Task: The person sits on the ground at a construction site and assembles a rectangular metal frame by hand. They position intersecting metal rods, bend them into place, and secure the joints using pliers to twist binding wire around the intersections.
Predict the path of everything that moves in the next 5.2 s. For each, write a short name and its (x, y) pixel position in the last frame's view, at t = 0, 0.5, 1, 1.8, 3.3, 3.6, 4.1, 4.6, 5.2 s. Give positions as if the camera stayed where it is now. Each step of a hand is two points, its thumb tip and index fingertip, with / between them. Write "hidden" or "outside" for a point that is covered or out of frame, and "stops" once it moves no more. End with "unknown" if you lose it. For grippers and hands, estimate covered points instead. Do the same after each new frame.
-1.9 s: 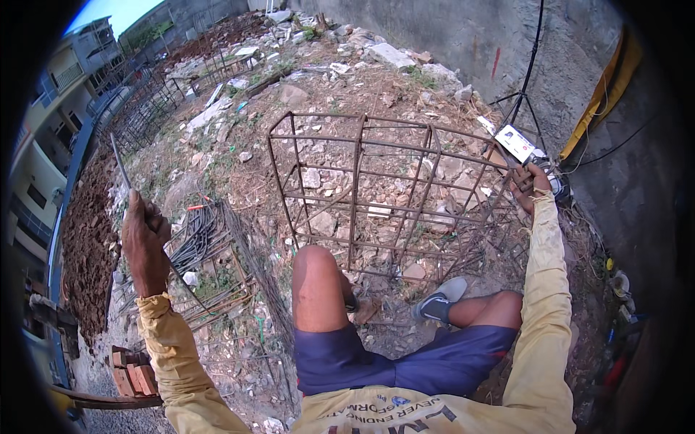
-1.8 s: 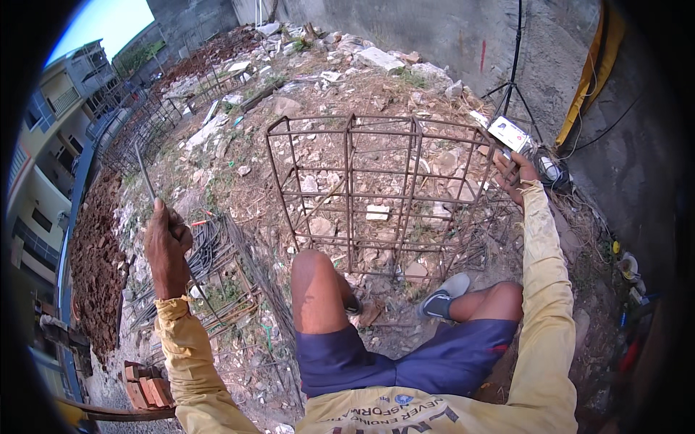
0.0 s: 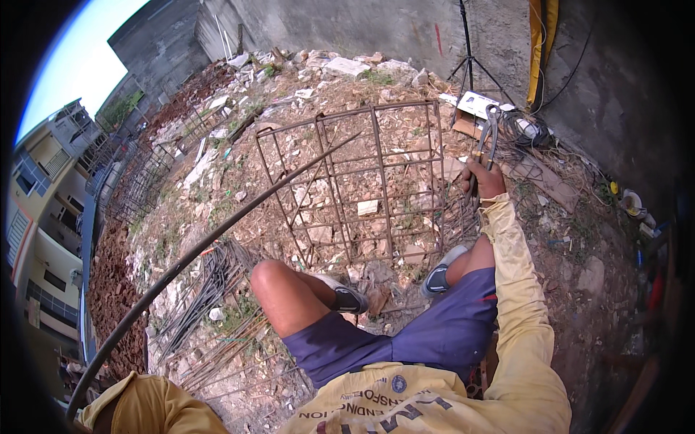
L-shaped bent rebar rod: hidden hidden hidden (250, 182) (365, 215) (375, 199) (382, 185) stops
long-handled wire pliers: (489, 139) (492, 175) (490, 180) (477, 181) (413, 209) (427, 206) (422, 210) (429, 168) (388, 144)
right hand: (469, 159)/(467, 165) (474, 185)/(473, 190) (475, 192)/(475, 198) (458, 197)/(457, 202) (385, 219)/(386, 217) (398, 218)/(399, 218) (391, 226)/(394, 227) (396, 191)/(403, 194) (369, 140)/(374, 140)

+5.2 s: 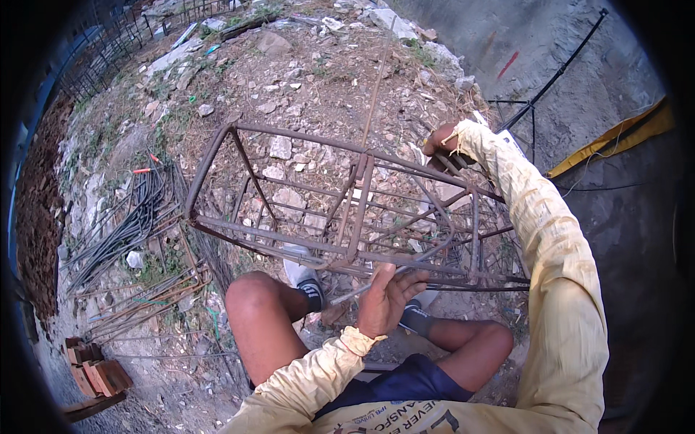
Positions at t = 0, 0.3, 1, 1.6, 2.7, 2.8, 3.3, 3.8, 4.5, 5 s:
L-shaped bent rebar rod: (447, 237) (454, 226) (463, 200) (464, 187) (433, 199) (426, 202) (418, 211) (376, 240) (332, 257) (335, 259)
long-handled wire pliers: (440, 157) (409, 148) (424, 103) (416, 98) (407, 92) (398, 96) (394, 106) (377, 133) (381, 107) (522, 84)
left hand: (387, 264)/(407, 256) (391, 273)/(411, 266) (419, 213)/(434, 213) (419, 208)/(431, 205) (397, 234)/(397, 215) (391, 268)/(393, 253) (260, 245)/(276, 227) (206, 254)/(223, 245) (197, 257)/(208, 225) (184, 263)/(202, 238)
right hand: (422, 139)/(425, 141) (409, 146)/(412, 148) (418, 112)/(424, 117) (413, 111)/(420, 118) (394, 106)/(393, 115) (393, 110)/(389, 117) (383, 121)/(388, 128) (365, 153)/(374, 162) (383, 131)/(391, 133) (505, 114)/(496, 108)

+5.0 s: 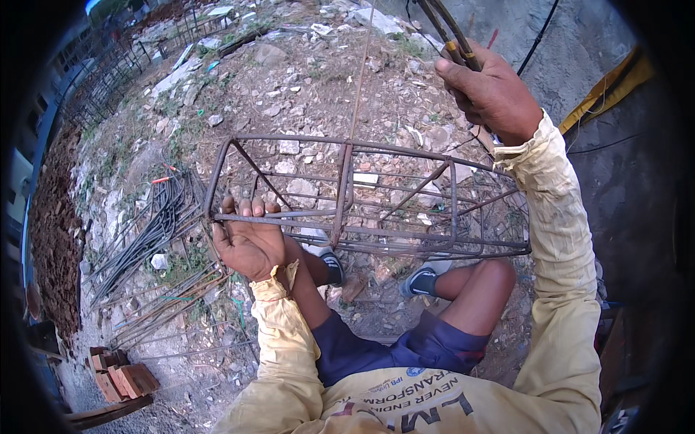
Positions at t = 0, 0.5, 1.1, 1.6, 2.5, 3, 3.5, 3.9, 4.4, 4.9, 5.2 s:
L-shaped bent rebar rod: (342, 208) (341, 203) (350, 205) (336, 207) (349, 173) (356, 174) (363, 170) (361, 177) (362, 174) (360, 169) (361, 166)
long-handled wire pliers: (451, 38) (614, 145) (447, 111) (362, 135) (372, 53) (378, 63) (374, 78) (374, 69) (375, 70) (375, 69) (380, 63)
left hand: (214, 223)/(229, 199) (217, 189)/(234, 205) (225, 186)/(239, 206) (225, 185)/(237, 206) (216, 191)/(237, 211) (243, 193)/(250, 200) (241, 199)/(254, 200) (242, 217)/(254, 198) (227, 215)/(249, 192) (229, 203)/(246, 201) (225, 203)/(243, 197)
right hand: (440, 61)/(439, 61) (595, 163)/(584, 167) (426, 87)/(425, 96) (356, 118)/(353, 116) (369, 69)/(376, 70) (371, 80)/(378, 81) (372, 94)/(380, 88) (374, 88)/(382, 83) (374, 88)/(382, 83) (368, 88)/(373, 92) (369, 82)/(373, 87)

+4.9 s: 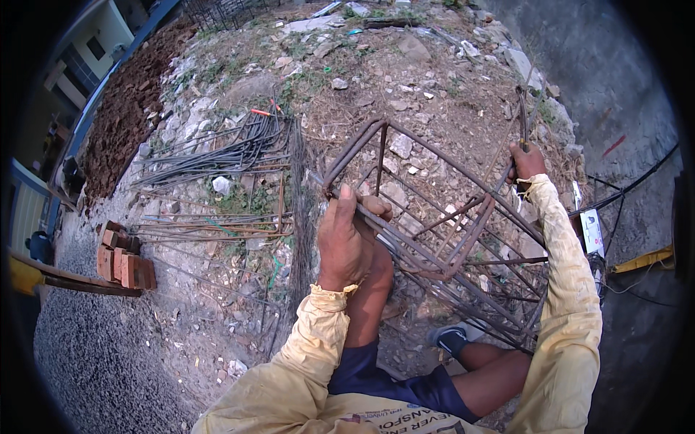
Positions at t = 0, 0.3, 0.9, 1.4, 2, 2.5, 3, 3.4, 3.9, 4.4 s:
L-shaped bent rebar rod: (474, 222) (477, 221) (461, 226) (448, 220) (446, 227) (473, 227) (487, 224) (488, 219) (477, 224) (456, 228)
long-handled wire pliers: (523, 128) (531, 126) (525, 122) (501, 112) (500, 115) (509, 127) (514, 123) (519, 122) (511, 121) (504, 121)
left hand: (343, 190)/(361, 196) (339, 188)/(361, 192) (333, 190)/(355, 205) (330, 182)/(345, 206) (329, 184)/(348, 209) (335, 197)/(367, 213) (357, 212)/(393, 213) (357, 210)/(392, 215) (342, 207)/(377, 208) (339, 203)/(368, 212)
right hand: (510, 143)/(511, 149) (513, 138)/(514, 144) (505, 130)/(503, 138) (486, 129)/(492, 134) (488, 133)/(490, 136) (494, 141)/(497, 154) (502, 139)/(504, 150) (507, 140)/(507, 149) (499, 139)/(500, 151) (490, 138)/(494, 149)

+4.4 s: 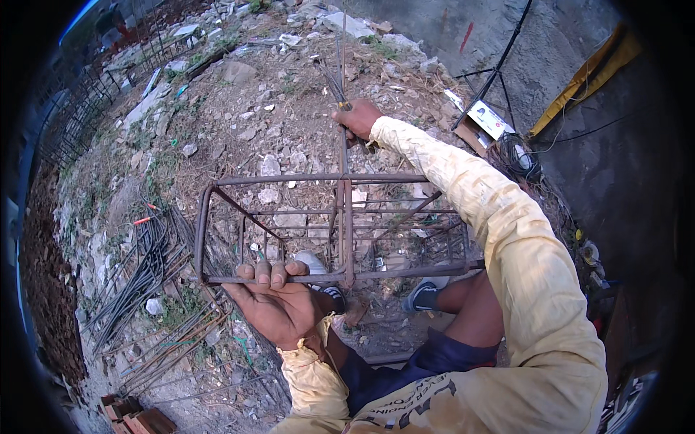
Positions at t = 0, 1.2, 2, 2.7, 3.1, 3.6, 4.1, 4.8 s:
rectangular rebar cage: (342, 230) (342, 230) (342, 230) (342, 230) (352, 229) (367, 222) (368, 202) (365, 211)
L-shaped bent rebar rod: (344, 222) (345, 225) (364, 200) (372, 184) (379, 188) (355, 195) (353, 162) (346, 174)
long-handled wire pliers: (337, 91) (337, 91) (345, 87) (350, 80) (363, 74) (352, 15) (312, 73) (232, 147)
left hand: (226, 281)/(248, 276) (215, 281)/(251, 281) (241, 275)/(269, 261) (235, 273)/(258, 254) (235, 265)/(268, 256) (236, 228)/(271, 216) (246, 167)/(283, 155) (254, 174)/(285, 159)
right hand: (333, 115)/(343, 122) (330, 115)/(341, 120) (343, 109)/(352, 114) (349, 106)/(355, 109) (360, 99)/(365, 98) (378, 47)/(381, 38) (371, 82)/(355, 72) (264, 141)/(246, 131)

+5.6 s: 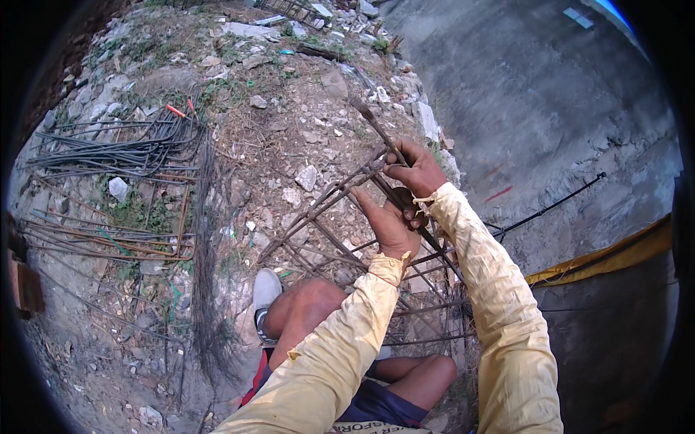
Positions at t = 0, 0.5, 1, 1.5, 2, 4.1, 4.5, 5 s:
L-shaped bent rebar rod: (429, 233) (421, 227) (421, 230) (423, 231) (428, 236) (432, 245) stops
long-handled wire pliers: (386, 139) (389, 139) (387, 143) (380, 146) (367, 138) (392, 125) (408, 158) (424, 174)
left hand: (354, 190)/(407, 191) (340, 185)/(399, 206) (336, 187)/(394, 202) (342, 182)/(394, 205) (350, 177)/(394, 206) (346, 174)/(387, 182) (347, 175)/(382, 198) (348, 176)/(384, 198)
right hand: (387, 171)/(392, 163) (389, 172)/(392, 162) (383, 174)/(387, 164) (384, 174)/(388, 165) (384, 172)/(381, 161) (384, 159)/(386, 171) (434, 168)/(419, 151) (480, 168)/(439, 164)

